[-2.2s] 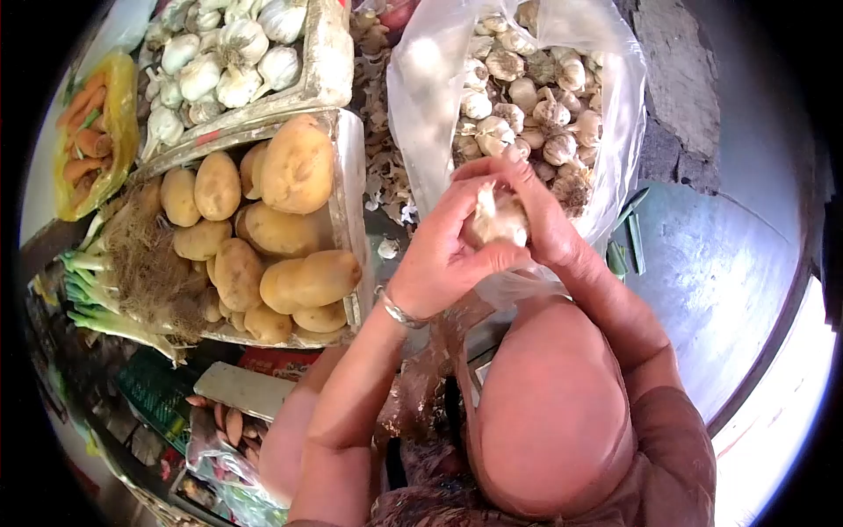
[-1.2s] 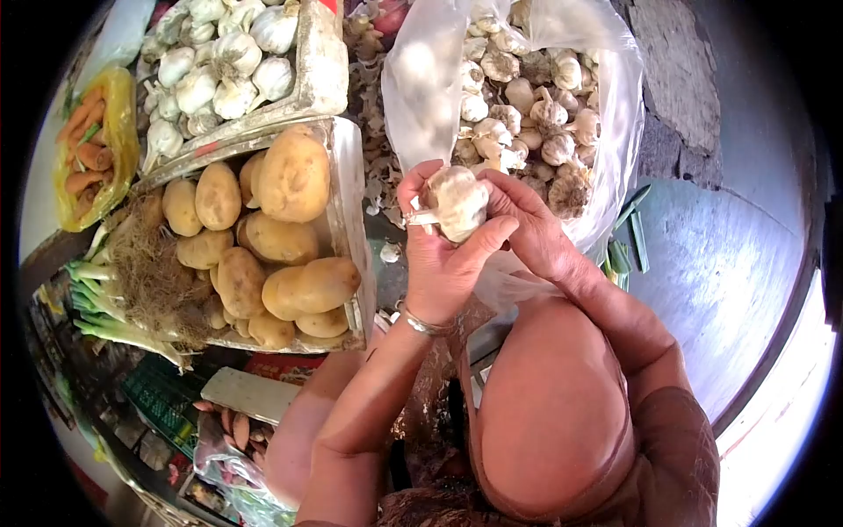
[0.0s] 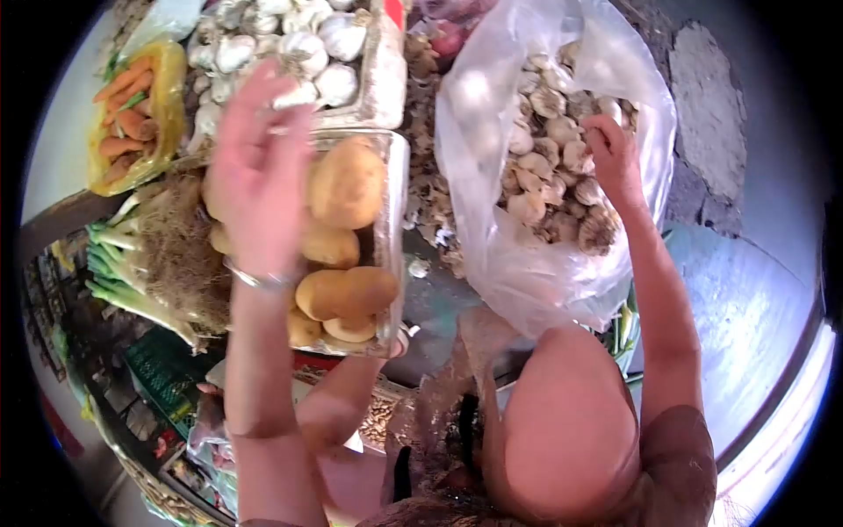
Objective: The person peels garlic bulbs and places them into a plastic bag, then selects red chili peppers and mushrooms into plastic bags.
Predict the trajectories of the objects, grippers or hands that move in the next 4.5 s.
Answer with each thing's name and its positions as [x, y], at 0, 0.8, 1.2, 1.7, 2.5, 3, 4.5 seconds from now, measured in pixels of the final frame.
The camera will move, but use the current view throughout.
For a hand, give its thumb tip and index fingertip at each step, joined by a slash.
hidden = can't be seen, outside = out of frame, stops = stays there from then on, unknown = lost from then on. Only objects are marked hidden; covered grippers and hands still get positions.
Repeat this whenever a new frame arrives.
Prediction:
garlic bulb: [607, 112] [530, 206] [513, 216] [515, 222] [511, 231] [516, 251] [517, 262]
left hand: [310, 114]/[295, 78] [561, 238]/[538, 170] [542, 241]/[517, 184] [546, 253]/[509, 187] [526, 257]/[511, 195] [523, 268]/[517, 207] [536, 284]/[511, 209]
right hand: [595, 132]/[585, 125] [567, 201]/[562, 213] [550, 226]/[557, 228] [547, 223]/[553, 214] [550, 225]/[554, 208] [546, 245]/[549, 238] [534, 236]/[531, 228]

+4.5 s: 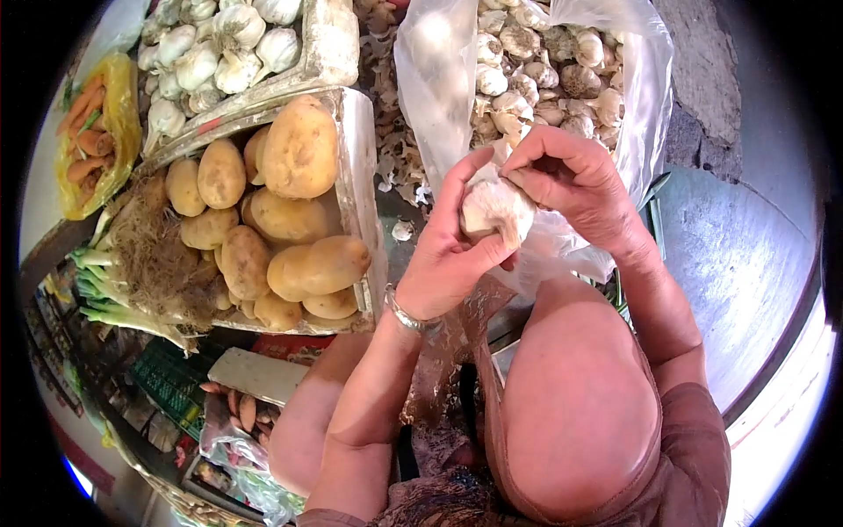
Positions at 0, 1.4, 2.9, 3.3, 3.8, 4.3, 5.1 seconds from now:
garlic bulb: [497, 211] [529, 221] hidden hidden hidden hidden hidden
garlic bulb: hidden hidden [577, 125] [528, 193] [527, 186] [516, 187] hidden
garlic bulb: hidden hidden hidden [593, 51] [593, 51] [591, 54] [546, 161]
left hand: [521, 235]/[485, 151] [490, 176]/[502, 162] [269, 104]/[253, 48] [556, 219]/[523, 152] [539, 214]/[528, 154] [538, 202]/[532, 158] [553, 178]/[547, 132]
right hand: [514, 179]/[510, 170] [529, 147]/[516, 172] [577, 128]/[572, 99] [532, 167]/[533, 176] [606, 91]/[590, 101] [579, 61]/[594, 33] [551, 127]/[522, 137]

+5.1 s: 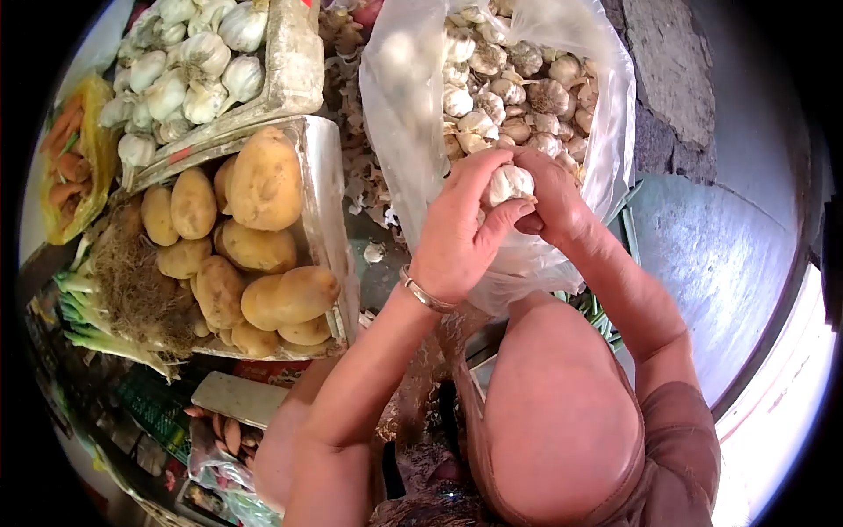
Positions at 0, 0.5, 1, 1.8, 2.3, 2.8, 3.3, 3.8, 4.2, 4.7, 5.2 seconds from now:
garlic bulb: [508, 186] [484, 205] hidden hidden hidden hidden hidden hidden hidden hidden hidden
garlic bulb: hidden hidden hidden [505, 188] [495, 204] [505, 188] [505, 81] stops
garlic bulb: hidden hidden hidden hidden hidden hidden [552, 136] [513, 205] [504, 206] [517, 195] [515, 194]
left hand: [516, 202]/[509, 155] [470, 165]/[489, 171] [495, 180]/[495, 146] [536, 209]/[510, 147] [489, 186]/[504, 181] [471, 160]/[510, 159] [514, 193]/[496, 140] [485, 169]/[512, 165] [480, 166]/[502, 167] [517, 199]/[504, 160] [516, 219]/[510, 158]
right hand: [514, 148]/[485, 160] [543, 99]/[540, 88] [569, 78]/[561, 52] [525, 149]/[508, 150] [592, 149]/[600, 128] [589, 112]/[600, 106] [563, 151]/[564, 112] [529, 167]/[518, 174] [514, 190]/[503, 177] [541, 166]/[521, 173] [551, 154]/[540, 160]

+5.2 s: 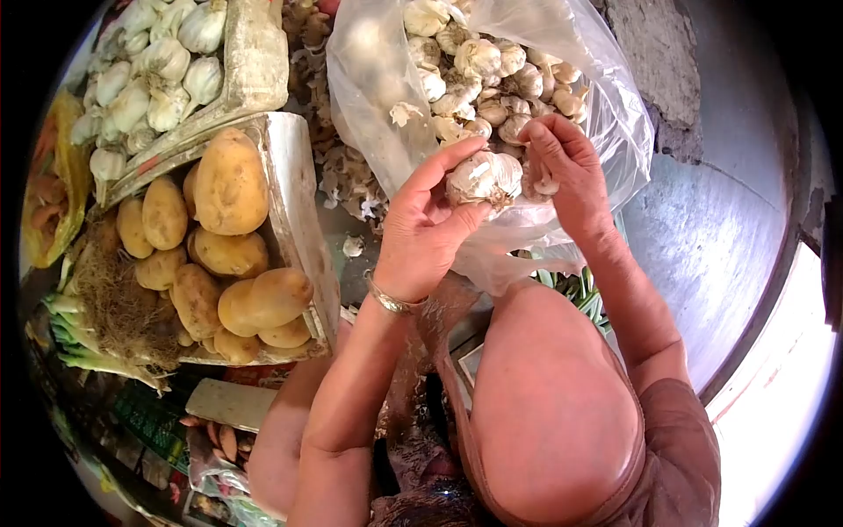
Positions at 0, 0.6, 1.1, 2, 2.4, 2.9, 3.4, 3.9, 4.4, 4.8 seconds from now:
garlic bulb: [485, 180] [498, 186] [502, 95] stops
garlic bulb: hidden hidden hidden [503, 191] [496, 184] [501, 193] [473, 220] [476, 237] [485, 249] [456, 236]
garlic bulb: hidden hidden hidden hidden hidden hidden hidden [552, 144] [492, 172] [477, 166]
left hand: [492, 207]/[482, 141] [497, 188]/[491, 144] [493, 193]/[493, 153] [494, 173]/[494, 158] [465, 153]/[475, 170] [480, 179]/[488, 162] [459, 186]/[483, 182] [477, 191]/[488, 167] [501, 200]/[483, 140] [491, 197]/[442, 112]
right hand: [528, 135]/[516, 142] [513, 147]/[505, 146] [562, 105]/[563, 82] [518, 141]/[504, 151] [482, 199]/[483, 154] [507, 159]/[497, 172] [570, 131]/[566, 102] [571, 151]/[549, 134] [525, 149]/[509, 160] [504, 189]/[488, 134]

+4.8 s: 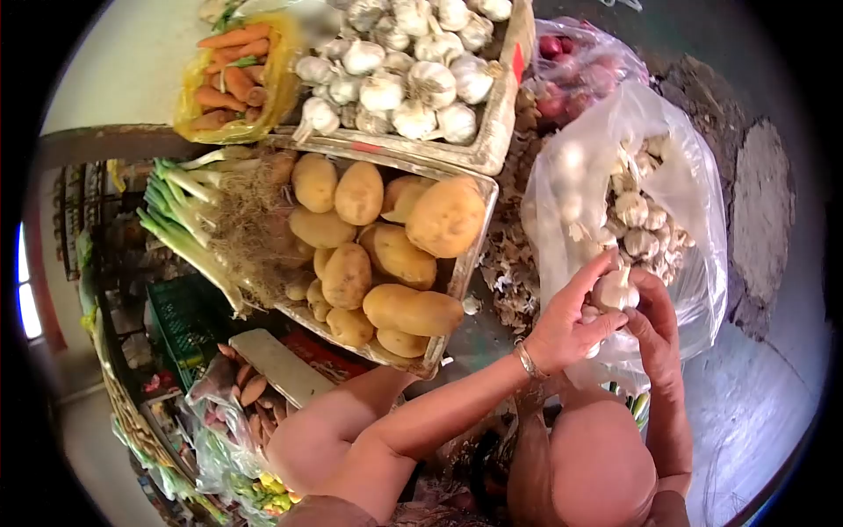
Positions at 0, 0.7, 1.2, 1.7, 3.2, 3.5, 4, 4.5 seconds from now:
clear plastic bag of garlic: [627, 231] [627, 231] [627, 231] [627, 231] [633, 236] [636, 242] [636, 242] [636, 256]
garlic bulb: [615, 292] [397, 55] [396, 57] [396, 57] hidden hidden hidden hidden
left hand: [620, 316]/[614, 251] [394, 63]/[392, 38] [334, 53]/[319, 65] [337, 118]/[326, 97] [542, 193]/[545, 196] [549, 196]/[555, 199] [518, 185]/[533, 189] [536, 202]/[552, 207]
right hand: [627, 315]/[631, 275] [599, 315]/[593, 296] [596, 314]/[590, 297] [611, 298]/[605, 288] [638, 212]/[633, 186] [598, 168]/[608, 135] [631, 279]/[621, 245] [656, 279]/[655, 259]

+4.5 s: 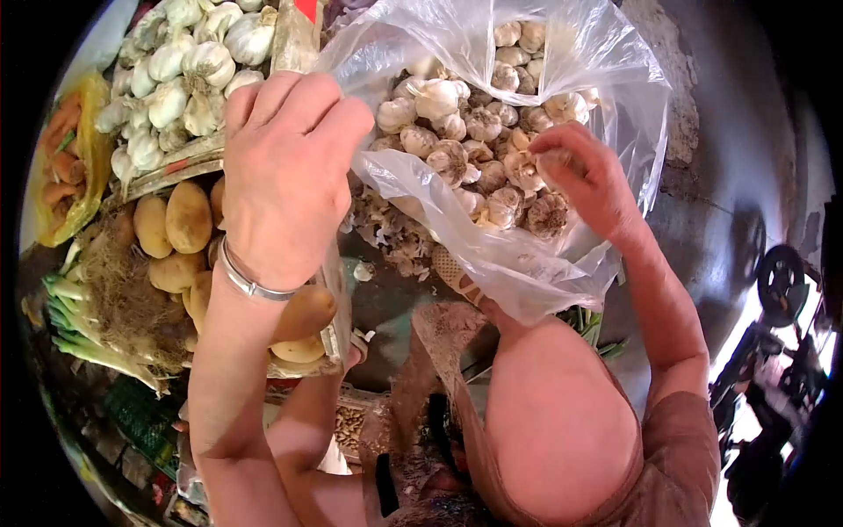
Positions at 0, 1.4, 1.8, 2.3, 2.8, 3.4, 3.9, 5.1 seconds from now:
garlic bulb: [558, 167] [503, 246] [500, 264] [497, 276] [486, 285] [511, 275] [309, 299] hidden
garlic bulb: hidden hidden [562, 165] [518, 195] [509, 221] [494, 226] hidden hidden
garlic bulb: hidden hidden hidden hidden [565, 108] [521, 197] [269, 125] hidden
left hand: [325, 139]/[343, 136] [493, 210]/[503, 207] [498, 210]/[509, 204] [528, 234]/[511, 160] [503, 218]/[513, 186] [547, 215]/[527, 184] [295, 159]/[302, 97] [115, 117]/[95, 98]
right hand: [548, 172]/[537, 149] [589, 140]/[575, 111] [567, 155]/[558, 140] [548, 133]/[528, 121] [576, 122]/[565, 98] [546, 183]/[519, 168] [545, 185]/[534, 194] [528, 195]/[517, 199]

